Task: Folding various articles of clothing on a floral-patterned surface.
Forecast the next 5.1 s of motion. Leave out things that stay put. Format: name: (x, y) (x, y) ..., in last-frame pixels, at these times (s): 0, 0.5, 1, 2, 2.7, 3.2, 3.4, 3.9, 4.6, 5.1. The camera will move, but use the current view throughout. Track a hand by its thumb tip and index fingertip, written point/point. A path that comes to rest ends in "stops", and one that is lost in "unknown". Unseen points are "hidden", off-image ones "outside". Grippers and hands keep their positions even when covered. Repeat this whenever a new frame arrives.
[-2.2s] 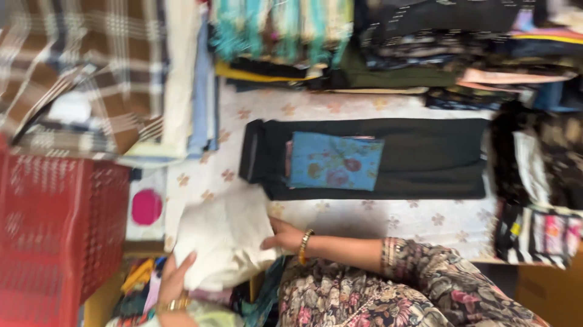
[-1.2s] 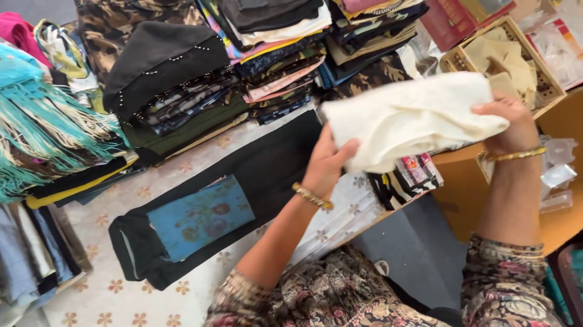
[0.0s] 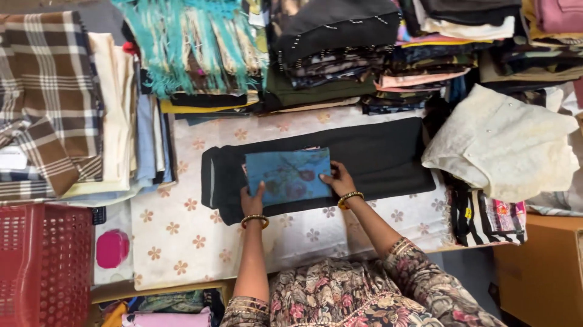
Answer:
folded cream-white garment: (503, 144) (503, 144) (503, 144) (503, 144) (477, 151) (492, 147) (505, 147) (500, 140) (527, 138) (519, 151)
folded blue floral cloth: (288, 175) (239, 212) (142, 226) (138, 209) stops
black collared shirt: (342, 166) (342, 166) (342, 166) (342, 166) (342, 166) (342, 166) (342, 166) (342, 166) (342, 166) (299, 170)
left hand: (263, 183)/(249, 184) (209, 223)/(206, 216) (114, 240)/(95, 237) (307, 193)/(302, 182) (427, 148)/(422, 144) (470, 156)/(456, 132) (485, 164)/(485, 129) (489, 166)/(481, 128) (499, 191)/(503, 159) (234, 206)/(217, 204)
right hand: (323, 176)/(330, 162) (275, 209)/(276, 200) (184, 219)/(182, 207) (467, 193)/(472, 190) (543, 142)/(558, 136) (560, 131)/outside outside (558, 136)/(582, 120) (525, 154)/(555, 133) (397, 186)/(407, 170)

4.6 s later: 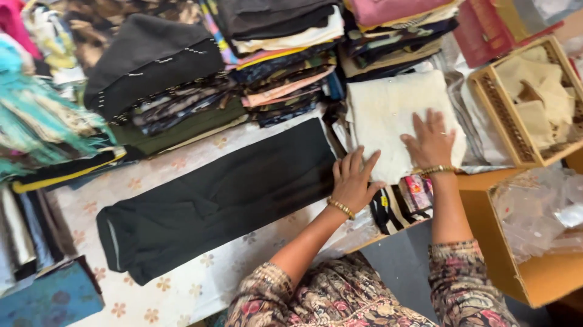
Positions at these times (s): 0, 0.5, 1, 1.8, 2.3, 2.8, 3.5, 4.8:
black collared shirt: (217, 200) (217, 209) (226, 210) (210, 229) (205, 231) (206, 233) (211, 231) (199, 246)
left hand: (383, 184)/(376, 154) (156, 268)/(135, 273) (146, 281)/(131, 281) (207, 256)/(208, 245) (222, 239)/(218, 228) (246, 247)/(239, 229) (250, 243)/(243, 226) (261, 204)/(265, 193)
right hand: (405, 137)/(420, 112) (306, 198)/(309, 182) (327, 182)/(343, 172) (312, 192)/(304, 182) (305, 191)/(306, 178) (304, 191)/(303, 179) (320, 175)/(316, 172) (278, 213)/(271, 199)

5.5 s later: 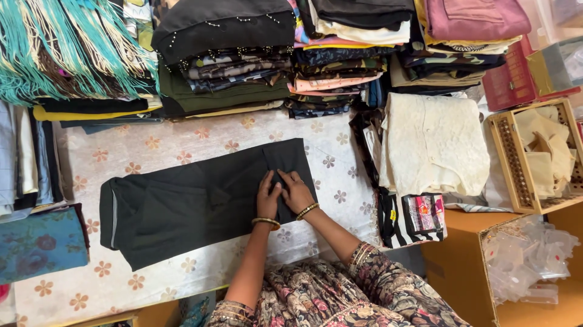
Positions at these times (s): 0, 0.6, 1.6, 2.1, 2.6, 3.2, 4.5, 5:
black collared shirt: (205, 202) (209, 201) (194, 203) (179, 203) (170, 203) (176, 206) (213, 192) (205, 191)
left hand: (278, 185)/(273, 171) (289, 183)/(284, 171) (246, 186)/(231, 183) (201, 195)/(189, 188) (179, 200)/(170, 197) (153, 224)/(144, 221) (223, 214)/(223, 199) (122, 219)/(106, 216)
right hand: (283, 190)/(279, 170) (300, 187)/(308, 171) unknown

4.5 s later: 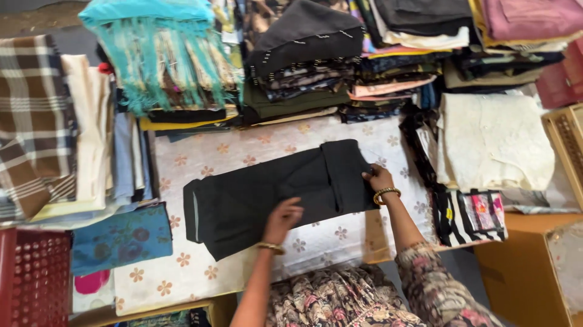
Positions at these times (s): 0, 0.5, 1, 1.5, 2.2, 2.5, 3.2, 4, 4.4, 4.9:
black collared shirt: (278, 195) (275, 193) (280, 199) (282, 196) (277, 191) (281, 188) (284, 187) (278, 187) (277, 185) (276, 181)
left hand: (296, 214)/(295, 200) (204, 218)/(192, 215) (209, 185)/(205, 197) (206, 183)/(201, 190) (214, 206)/(204, 193) (248, 205)/(244, 187) (303, 207)/(300, 189) (340, 178)/(333, 163) (332, 177)/(324, 166) (329, 175)/(324, 161)
right hand: (362, 173)/(367, 166) (361, 182)/(366, 169) (355, 151)/(361, 142) (359, 150)/(361, 142) (328, 182)/(325, 170) (317, 194)/(310, 181) (329, 198)/(325, 182) (350, 187)/(353, 164) (340, 189)/(341, 167) (336, 191)/(334, 171)

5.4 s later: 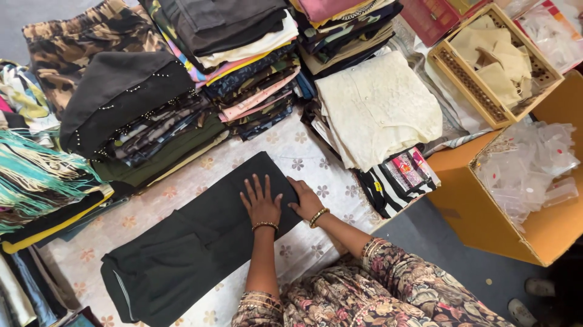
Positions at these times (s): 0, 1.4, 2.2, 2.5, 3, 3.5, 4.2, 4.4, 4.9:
black collared shirt: (200, 241) (176, 273) (180, 268) (164, 259) (223, 232) (224, 229) (226, 227) (226, 231) (222, 228)
left hand: (280, 193)/(266, 174) (147, 293)/(136, 282) (172, 306)/(172, 308) (155, 294)/(147, 291) (210, 295)/(211, 283) (202, 266)/(200, 268) (200, 262)/(197, 270) (183, 230)/(170, 226) (203, 212)/(195, 199)
right hand: (290, 205)/(288, 177) (187, 299)/(171, 276) (134, 270)/(124, 253) (168, 234)/(156, 215) (285, 243)/(274, 237) (266, 224)/(275, 224) (265, 218)/(271, 213) (246, 185)/(251, 175) (225, 195)/(221, 178)

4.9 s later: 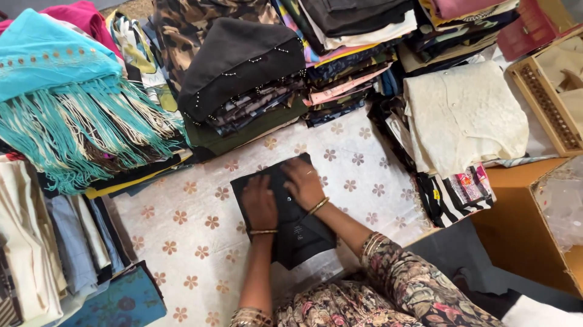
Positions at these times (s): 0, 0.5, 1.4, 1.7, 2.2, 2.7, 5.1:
black collared shirt: (284, 211) (287, 213) (288, 220) (289, 228) outside outside outside
left hand: (268, 192)/(263, 178) (276, 196)/(258, 177) (267, 243)/(245, 235) (275, 246)/(267, 235) outside outside unknown
right hand: (292, 179)/(293, 163) (285, 196)/(284, 170) (324, 225)/(328, 206) (324, 230)/(316, 215) (238, 300)/(215, 282) (166, 296)/(155, 282) (327, 234)/(320, 219)

